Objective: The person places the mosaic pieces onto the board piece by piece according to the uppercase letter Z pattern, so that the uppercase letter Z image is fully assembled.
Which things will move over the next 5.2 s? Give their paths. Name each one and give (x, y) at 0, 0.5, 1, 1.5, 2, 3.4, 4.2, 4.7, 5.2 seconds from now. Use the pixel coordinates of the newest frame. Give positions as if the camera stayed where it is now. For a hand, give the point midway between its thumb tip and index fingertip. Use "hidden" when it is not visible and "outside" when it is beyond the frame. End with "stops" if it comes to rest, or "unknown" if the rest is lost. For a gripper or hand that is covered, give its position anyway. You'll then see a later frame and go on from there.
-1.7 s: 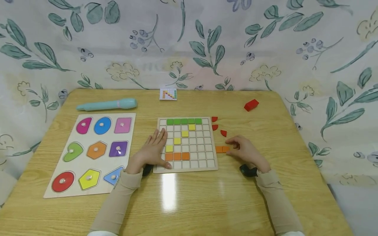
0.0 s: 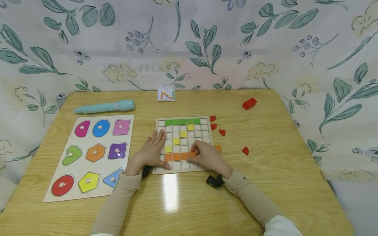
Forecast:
orange square tile: (219, 149) (218, 149) (219, 144) (204, 154) (201, 155) stops
red quarter-circle tile: (222, 132) (222, 132) (222, 132) (222, 132) (222, 132) (212, 135) (208, 127) (201, 121) (196, 127)
right hand: (186, 156) (212, 148) (215, 144) (199, 152) (198, 153) (212, 137) (200, 130) (192, 123) (192, 125)

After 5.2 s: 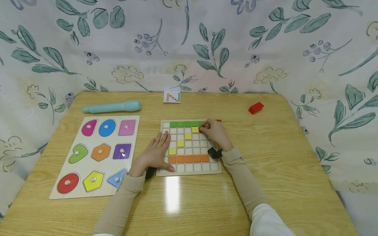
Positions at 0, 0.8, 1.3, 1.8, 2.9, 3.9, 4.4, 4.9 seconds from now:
red quarter-circle tile: (219, 130) (219, 130) (219, 130) (218, 129) (196, 136) stops
red quarter-circle tile: (219, 121) (219, 121) (219, 121) (219, 121) (219, 121) (219, 126) (214, 128) (189, 142)
right hand: (197, 128) (215, 127) (213, 130) (214, 128) (187, 133) (212, 124) (206, 127) (180, 143)

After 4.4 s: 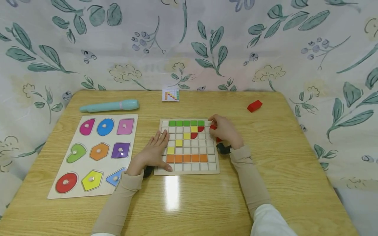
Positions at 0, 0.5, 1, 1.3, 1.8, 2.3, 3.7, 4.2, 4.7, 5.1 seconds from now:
red quarter-circle tile: (213, 127) (187, 141) (187, 143) (187, 143) (187, 143) (187, 143) (187, 143) (187, 143) hidden hidden
red quarter-circle tile: (219, 140) (219, 140) (219, 140) (219, 139) (220, 138) (218, 136) (210, 132) (207, 132) (181, 145) (178, 148)
right hand: (205, 126) (179, 142) (184, 137) (204, 132) (213, 136) (212, 135) (205, 130) (198, 131) (173, 143) (169, 147)

